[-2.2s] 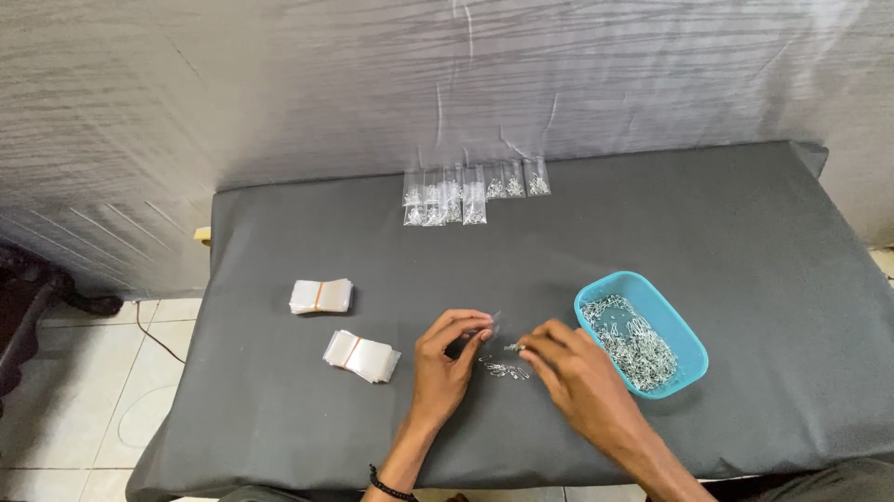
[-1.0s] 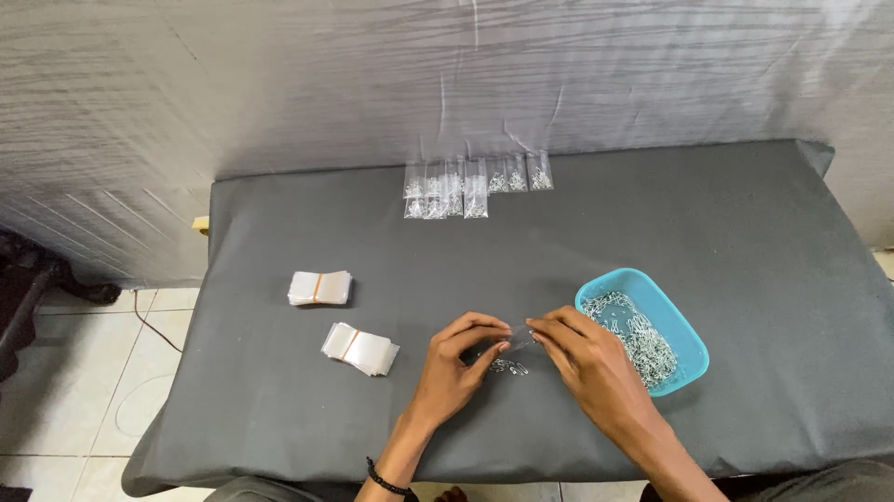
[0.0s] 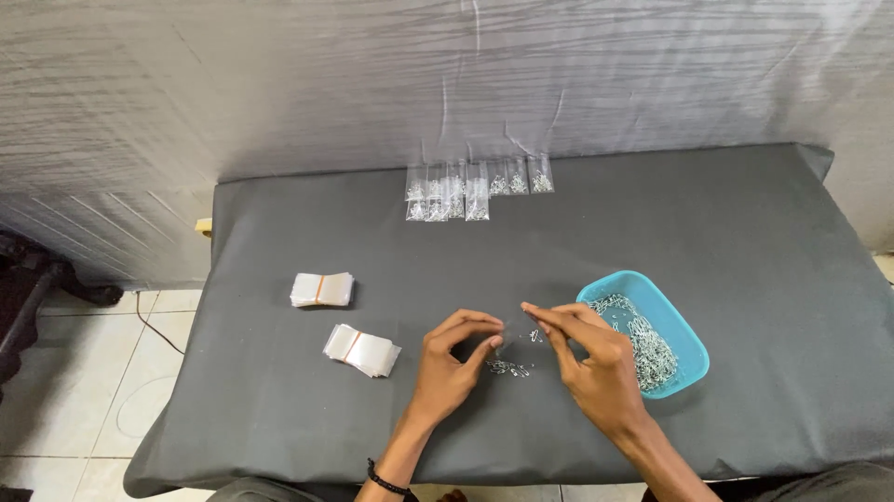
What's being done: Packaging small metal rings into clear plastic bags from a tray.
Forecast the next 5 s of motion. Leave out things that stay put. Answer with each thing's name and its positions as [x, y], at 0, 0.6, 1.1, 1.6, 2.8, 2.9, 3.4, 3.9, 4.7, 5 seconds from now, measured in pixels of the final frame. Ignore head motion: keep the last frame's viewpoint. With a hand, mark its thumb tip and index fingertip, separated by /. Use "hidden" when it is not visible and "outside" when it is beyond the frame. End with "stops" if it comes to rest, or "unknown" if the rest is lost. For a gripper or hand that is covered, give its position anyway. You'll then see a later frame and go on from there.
small clear plastic bag: [493, 336] [476, 318] [476, 315] [478, 315] [481, 319] [482, 316] [481, 317] [481, 318] [486, 323] [498, 337]
small bunch of metal safety pins: [510, 368] [510, 368] [498, 376] [511, 376] [515, 373] [516, 370] [516, 370] [511, 365] [509, 363] [524, 331]
left hand: [499, 341]/[504, 335] [479, 324]/[478, 314] [473, 324]/[474, 314] [476, 323]/[475, 314] [480, 326]/[479, 316] [481, 324]/[480, 315] [484, 325]/[483, 316] [481, 325]/[482, 317] [487, 330]/[490, 321] [501, 342]/[505, 335]
right hand: [545, 331]/[527, 305] [563, 365]/[528, 327] [489, 394]/[480, 350] [525, 375]/[498, 354] [531, 379]/[503, 361] [560, 384]/[521, 352] [520, 399]/[516, 348] [514, 379]/[510, 358] [520, 369]/[518, 358] [532, 348]/[532, 340]

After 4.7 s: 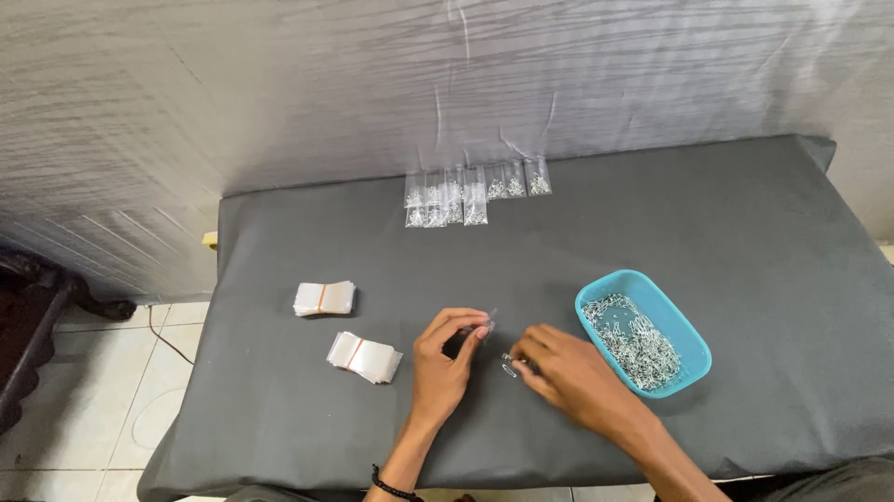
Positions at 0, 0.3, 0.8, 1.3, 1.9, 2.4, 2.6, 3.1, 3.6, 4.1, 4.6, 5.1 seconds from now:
small clear plastic bag: [485, 325] [497, 339] [503, 341] [506, 343] [503, 342] [504, 343] [500, 343] [486, 334] [487, 331] [488, 330] [492, 330] [502, 342]
small bunch of metal safety pins: [510, 364] [522, 332] [520, 338] [522, 343] [517, 340] [512, 343] hidden hidden hidden hidden hidden hidden
left hand: [487, 332]/[489, 323] [500, 343]/[505, 336] [505, 347]/[509, 343] [504, 348]/[510, 342] [502, 347]/[508, 342] [502, 348]/[508, 343] [503, 346]/[505, 341] [481, 330]/[487, 324] [485, 330]/[488, 327] [485, 332]/[488, 327] [493, 333]/[496, 330] [505, 347]/[507, 341]
right hand: [521, 370]/[519, 359] [531, 348]/[531, 341] [533, 352]/[532, 344] [534, 355]/[534, 348] [538, 353]/[524, 335] [531, 355]/[521, 338] [538, 347]/[519, 330] [523, 373]/[524, 344] [512, 377]/[520, 355] [536, 379]/[523, 365] [542, 352]/[535, 336] [531, 353]/[523, 339]

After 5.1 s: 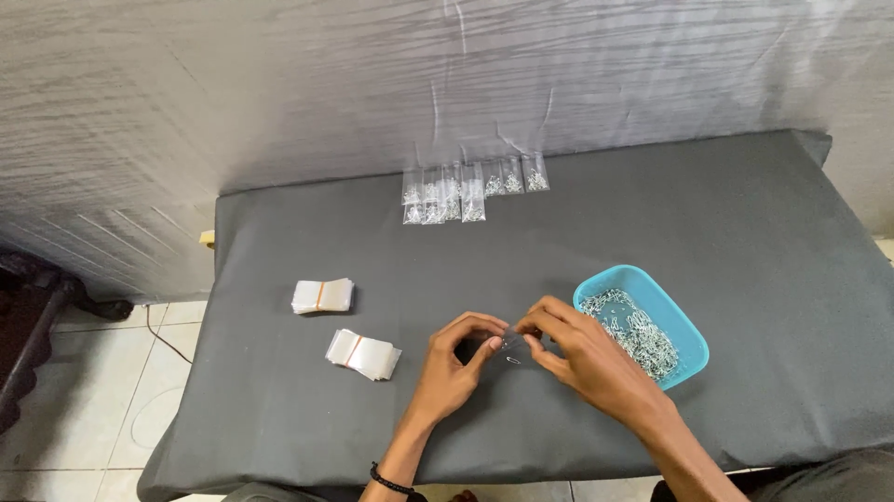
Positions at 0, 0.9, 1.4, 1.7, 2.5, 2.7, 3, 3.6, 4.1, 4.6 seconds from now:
small clear plastic bag: [500, 339] [490, 328] [481, 317] [486, 330] [499, 334] [495, 332] [489, 322] [493, 329] [502, 338] [493, 333]
left hand: [502, 344]/[505, 338] [489, 332]/[492, 327] [476, 323]/[477, 317] [490, 331]/[493, 325] [498, 342]/[499, 331] [495, 336]/[496, 329] [486, 327]/[486, 323] [495, 334]/[490, 323] [504, 347]/[494, 335] [496, 337]/[486, 325]
right hand: [529, 349]/[521, 336] [536, 329]/[533, 301] [513, 352]/[518, 347] [528, 326]/[530, 317] [526, 334]/[505, 328] [530, 322]/[513, 316] [534, 359]/[536, 336] [523, 342]/[522, 337] [516, 326]/[517, 322] [519, 323]/[510, 311]

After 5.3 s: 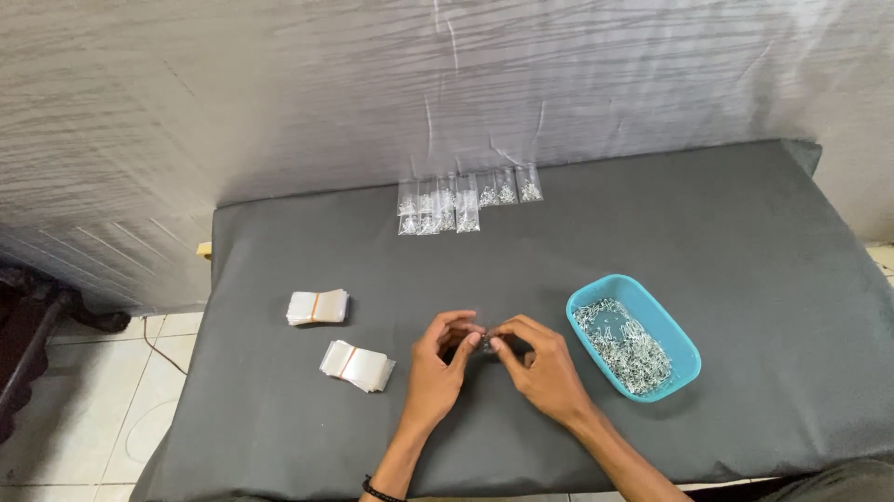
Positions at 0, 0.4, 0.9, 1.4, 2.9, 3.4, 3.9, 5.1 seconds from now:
small clear plastic bag: [485, 339] [502, 311] [490, 208] stops
left hand: [480, 337]/[476, 317] [472, 335]/[465, 300] [472, 333]/[471, 303] [477, 333]/[476, 307] [492, 267]/[466, 228] [494, 254]/[467, 227] [495, 256]/[479, 225] [500, 259]/[493, 227]
right hand: [494, 346]/[492, 340] [508, 324]/[508, 314] [507, 223]/[503, 213] [483, 238]/[479, 226] [602, 330]/[607, 292] [610, 329]/[611, 298] [615, 329]/[610, 302] [613, 331]/[608, 309]

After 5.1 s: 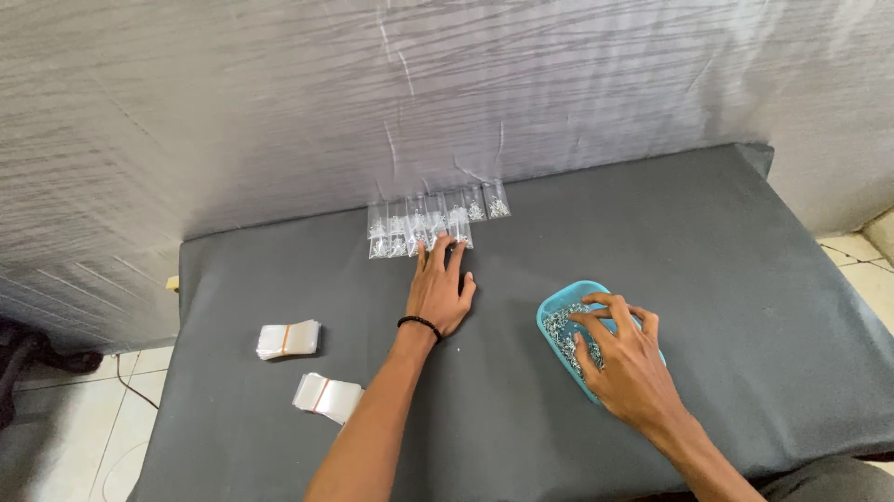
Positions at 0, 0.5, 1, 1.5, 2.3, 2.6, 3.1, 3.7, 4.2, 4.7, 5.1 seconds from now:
left hand: [467, 275]/[459, 244] [465, 275]/[458, 238] [472, 378]/[475, 342] [428, 351]/[461, 337] [422, 351]/[470, 342] stops
right hand: [579, 342]/[573, 320] [580, 366]/[569, 334] [581, 353]/[579, 340] [579, 348]/[584, 341] [512, 388]/[493, 368] [584, 357]/[582, 332] [592, 351]/[583, 335] [592, 355]/[576, 335] [495, 421]/[485, 405] [605, 331]/[596, 319] [582, 366]/[577, 359]

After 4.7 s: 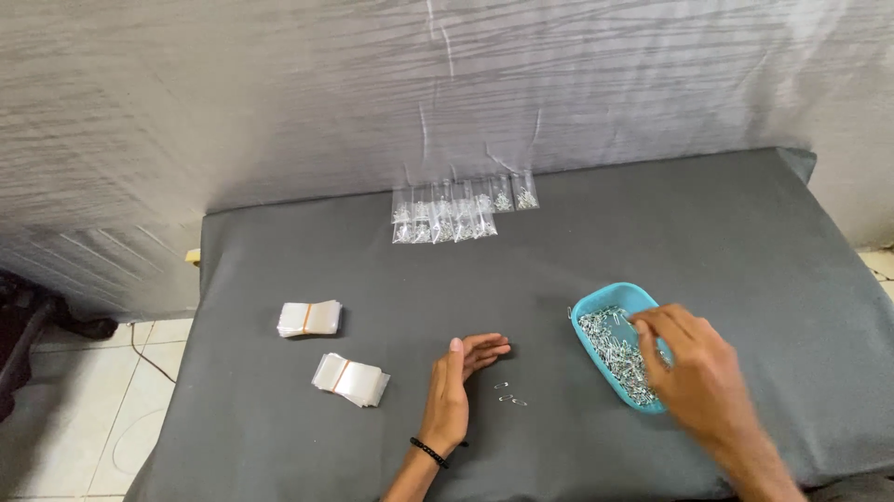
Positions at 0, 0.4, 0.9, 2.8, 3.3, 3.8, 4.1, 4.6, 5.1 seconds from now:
right hand: [643, 332]/[634, 319] [613, 367]/[606, 359] [619, 349]/[610, 334] unknown

